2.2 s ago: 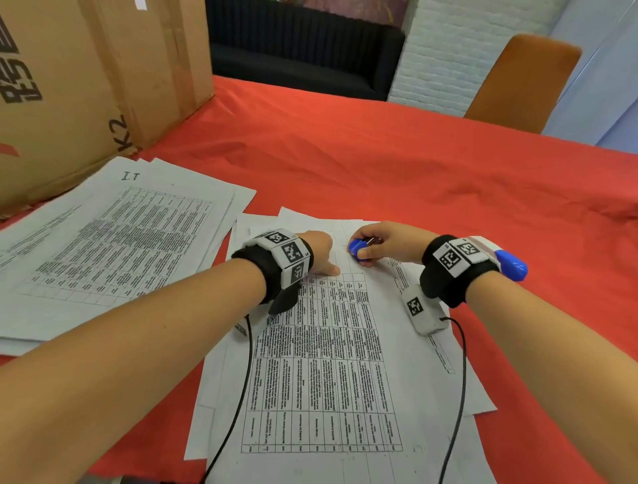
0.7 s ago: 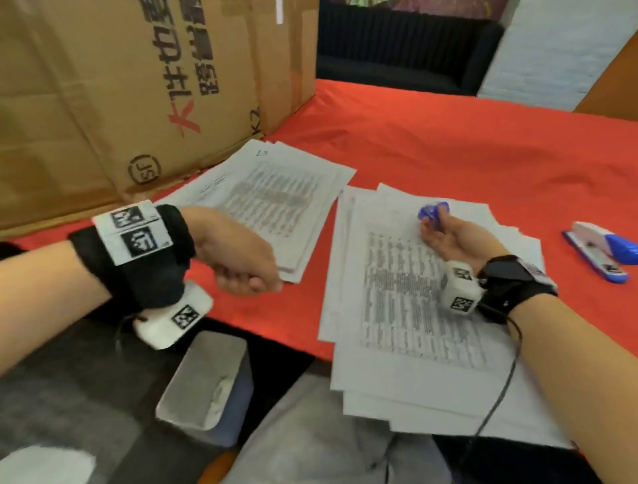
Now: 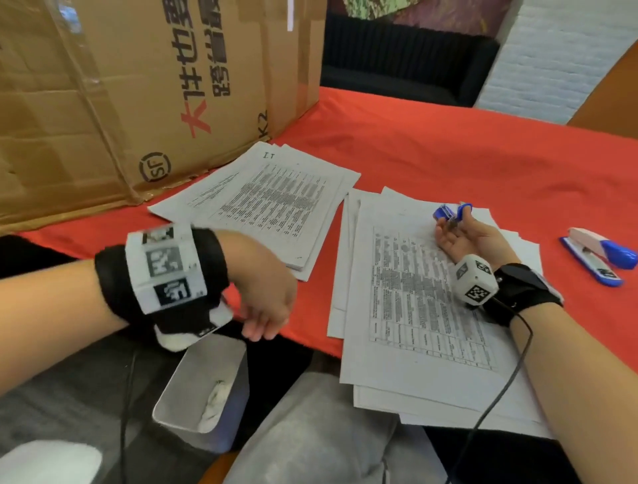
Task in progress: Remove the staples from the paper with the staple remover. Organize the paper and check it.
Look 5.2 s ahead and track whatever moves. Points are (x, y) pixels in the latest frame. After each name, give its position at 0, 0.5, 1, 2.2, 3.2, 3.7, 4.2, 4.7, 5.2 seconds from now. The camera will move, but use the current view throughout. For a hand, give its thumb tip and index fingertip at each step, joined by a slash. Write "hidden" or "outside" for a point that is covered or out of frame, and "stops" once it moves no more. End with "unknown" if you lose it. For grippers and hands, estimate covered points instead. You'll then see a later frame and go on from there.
small blue staple remover: (452, 214) (481, 211) (483, 210) (558, 235) stops
blue and white stapler: (599, 254) (599, 254) (599, 254) (599, 254) (599, 254) (599, 254) (596, 245) (593, 237) outside
set of printed sheets: (427, 299) (414, 305) (411, 302) (498, 29) (464, 116) (493, 75) (509, 63) (444, 185) (453, 230)
left hand: (279, 322)/(269, 340) (410, 205)/(386, 202) (394, 223)/(380, 224) outside (420, 44)/outside outside (433, 20)/(443, 19) (410, 121)/(404, 138) (441, 164)/(425, 170)
right hand: (465, 207)/(453, 213) (490, 207)/(471, 212) (488, 207)/(470, 212) (533, 45)/(546, 22) (560, 48)/outside (556, 30)/(540, 28) (531, 70)/(533, 79) (580, 227)/(597, 230) (576, 99)/(588, 91)

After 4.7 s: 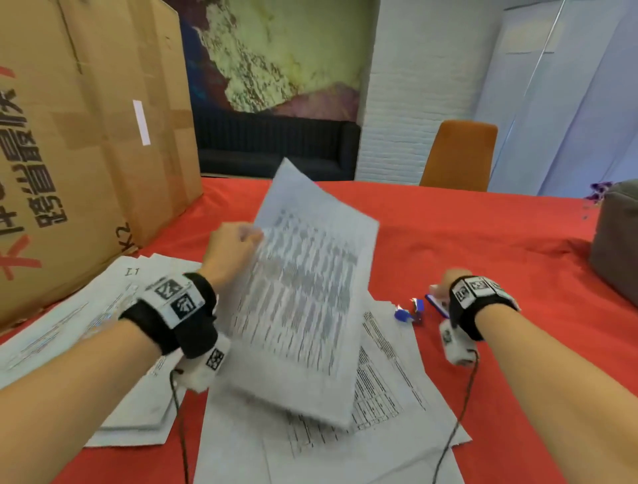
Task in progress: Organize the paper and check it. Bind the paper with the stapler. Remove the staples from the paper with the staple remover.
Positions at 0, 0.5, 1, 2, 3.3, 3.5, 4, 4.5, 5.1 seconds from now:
small blue staple remover: (409, 312) (409, 312) (409, 312) (409, 312) (296, 315) (289, 320) (279, 328) (278, 326) (301, 308)
blue and white stapler: (438, 301) (405, 193) (361, 191) (438, 305) stops
set of printed sheets: (297, 291) (313, 336) (310, 347) (111, 325) stops
set of printed sheets: (349, 419) (349, 419) (349, 419) (349, 419) (309, 415) (307, 416) (313, 418) (321, 416) (328, 415)
left hand: (258, 231)/(253, 250) (296, 266)/(278, 278) (302, 261)/(288, 279) (229, 283)/(223, 276) (252, 326)/(266, 306) (262, 315)/(280, 314) (265, 331)/(280, 323) (275, 340)/(279, 328) (276, 338)/(278, 322)
right hand: (432, 288)/(446, 285) (384, 199)/(392, 191) (355, 164)/(352, 191) (410, 281)/(419, 284) (299, 336)/(291, 308) (294, 333)/(298, 321) (289, 329)/(288, 322) (286, 330)/(284, 323) (307, 316)/(304, 315)

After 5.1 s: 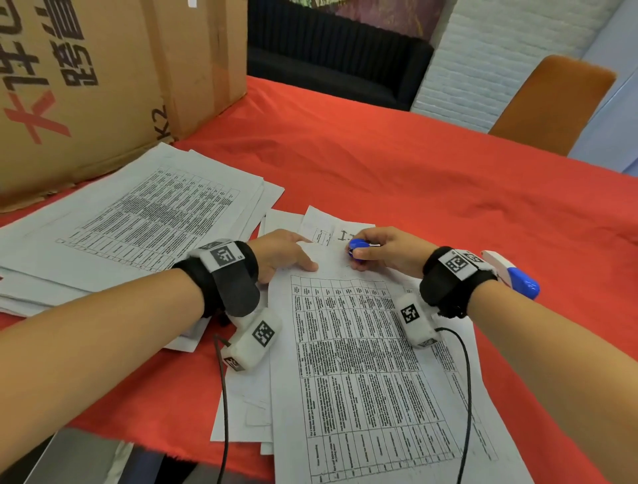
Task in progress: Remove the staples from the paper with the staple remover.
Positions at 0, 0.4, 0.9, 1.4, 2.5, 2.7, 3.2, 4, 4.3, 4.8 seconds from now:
small blue staple remover: (359, 247) (352, 227) (350, 257) (348, 257) (347, 240) (318, 250) (352, 265) (407, 255) (424, 254) (417, 250)
set of printed sheets: (364, 364) (360, 363) (361, 363) (362, 364) (363, 362) (363, 362) (363, 362) (363, 362) (358, 349) (355, 352)
left hand: (316, 271)/(320, 254) (335, 229)/(354, 234) (338, 270)/(325, 265) (344, 269)/(323, 263) (332, 247)/(350, 251) (309, 261)/(321, 252) (68, 442)/(30, 466) (267, 295)/(259, 303) (344, 247)/(323, 251) (321, 264)/(328, 253)
right hand: (354, 255)/(350, 253) (346, 245)/(346, 226) (354, 270)/(344, 251) (351, 263)/(345, 255) (338, 249)/(337, 235) (312, 263)/(308, 234) (365, 239)/(352, 249) (422, 237)/(397, 244) (435, 241)/(411, 246) (416, 239)/(401, 244)

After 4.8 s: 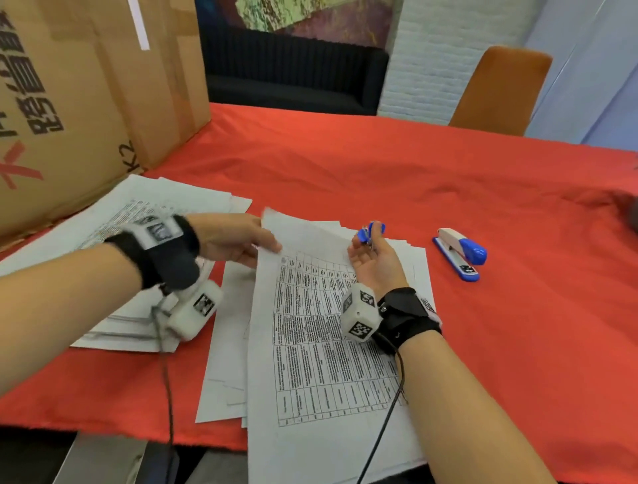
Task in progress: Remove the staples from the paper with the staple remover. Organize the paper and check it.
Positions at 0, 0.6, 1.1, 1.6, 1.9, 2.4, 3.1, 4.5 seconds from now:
small blue staple remover: (369, 234) (401, 243) (449, 256) stops
set of printed sheets: (329, 334) (283, 245) (320, 105) (331, 111) (327, 145) (326, 133) (327, 150) (306, 200)
left hand: (284, 258)/(291, 248) (244, 190)/(250, 178) (248, 58)/(261, 26) (260, 53)/(268, 45) (275, 81)/outside (261, 98)/(273, 79) (263, 151)/(270, 158) (253, 150)/(260, 150)
right hand: (372, 225)/(360, 232) (420, 280)/(440, 238) (380, 92)/(382, 72) (373, 78)/(372, 61) (385, 83)/(417, 55) (356, 112)/(365, 95) (356, 189)/(352, 191) (444, 219)/(455, 215)

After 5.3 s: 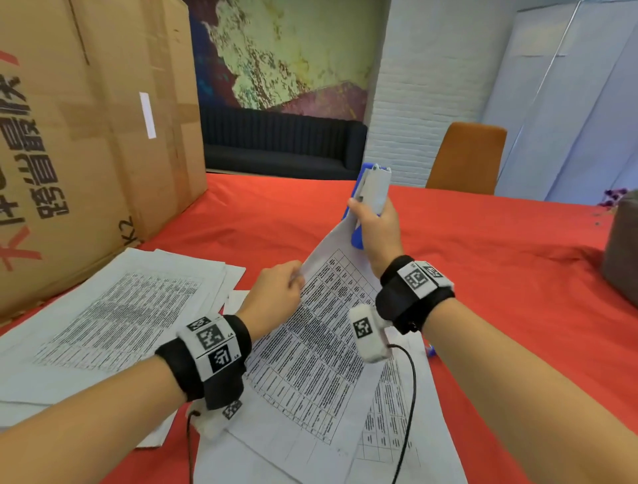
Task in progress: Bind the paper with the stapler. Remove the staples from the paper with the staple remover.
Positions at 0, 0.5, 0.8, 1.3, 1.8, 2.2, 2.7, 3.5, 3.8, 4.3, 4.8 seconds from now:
small blue staple remover: (432, 351) (432, 351) (432, 351) (432, 351) (432, 351) (432, 351) (367, 309) (234, 327) (230, 329) (239, 325) (248, 321)
blue and white stapler: (369, 203) (376, 194) (404, 257) (393, 300) (406, 299) (398, 286) stops
set of printed sheets: (314, 349) (315, 352) (195, 303) (120, 319) stops
set of printed sheets: (389, 414) (389, 414) (389, 414) (389, 414) (320, 393) (307, 404) (309, 403) (309, 404) (308, 407) (307, 415) (309, 418)
left hand: (298, 274)/(298, 289) (302, 275)/(307, 288) (178, 240)/(185, 244) (313, 305)/(293, 302) (277, 324)/(275, 316) (251, 339)/(262, 332) (268, 324)/(279, 329) (267, 320)/(277, 323) (266, 321)/(276, 321) (273, 333)/(276, 329) (276, 333)/(269, 323)
right hand: (349, 200)/(354, 200) (370, 171)/(363, 191) (413, 237)/(399, 247) (403, 285)/(390, 292) (399, 276)/(404, 284) (447, 321)/(437, 308) (367, 305)/(369, 296) (283, 324)/(279, 313) (280, 318)/(278, 315) (284, 320)/(283, 323) (287, 323)/(283, 313)

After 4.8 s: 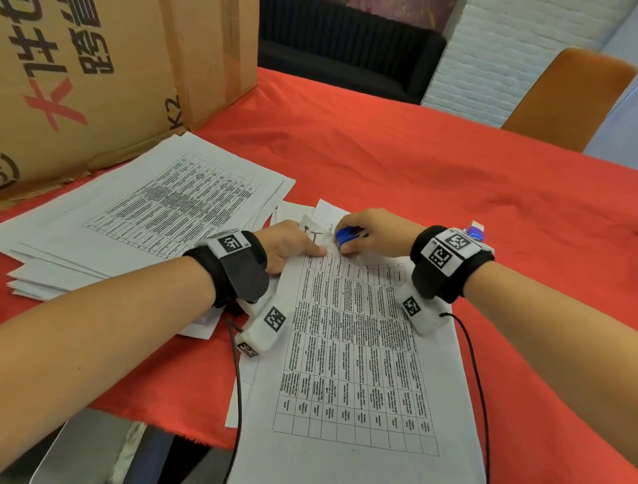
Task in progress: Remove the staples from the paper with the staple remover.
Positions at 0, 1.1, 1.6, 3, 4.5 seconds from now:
small blue staple remover: (348, 236) (351, 224) (346, 239) (366, 248) (388, 238)
left hand: (327, 256)/(318, 244) (339, 227)/(357, 224) (334, 244)/(349, 235) (327, 236)/(343, 245) (360, 263)/(332, 257)
right hand: (340, 248)/(335, 236) (346, 235)/(343, 217) (335, 253)/(345, 231) (364, 264)/(358, 245) (384, 242)/(376, 241)

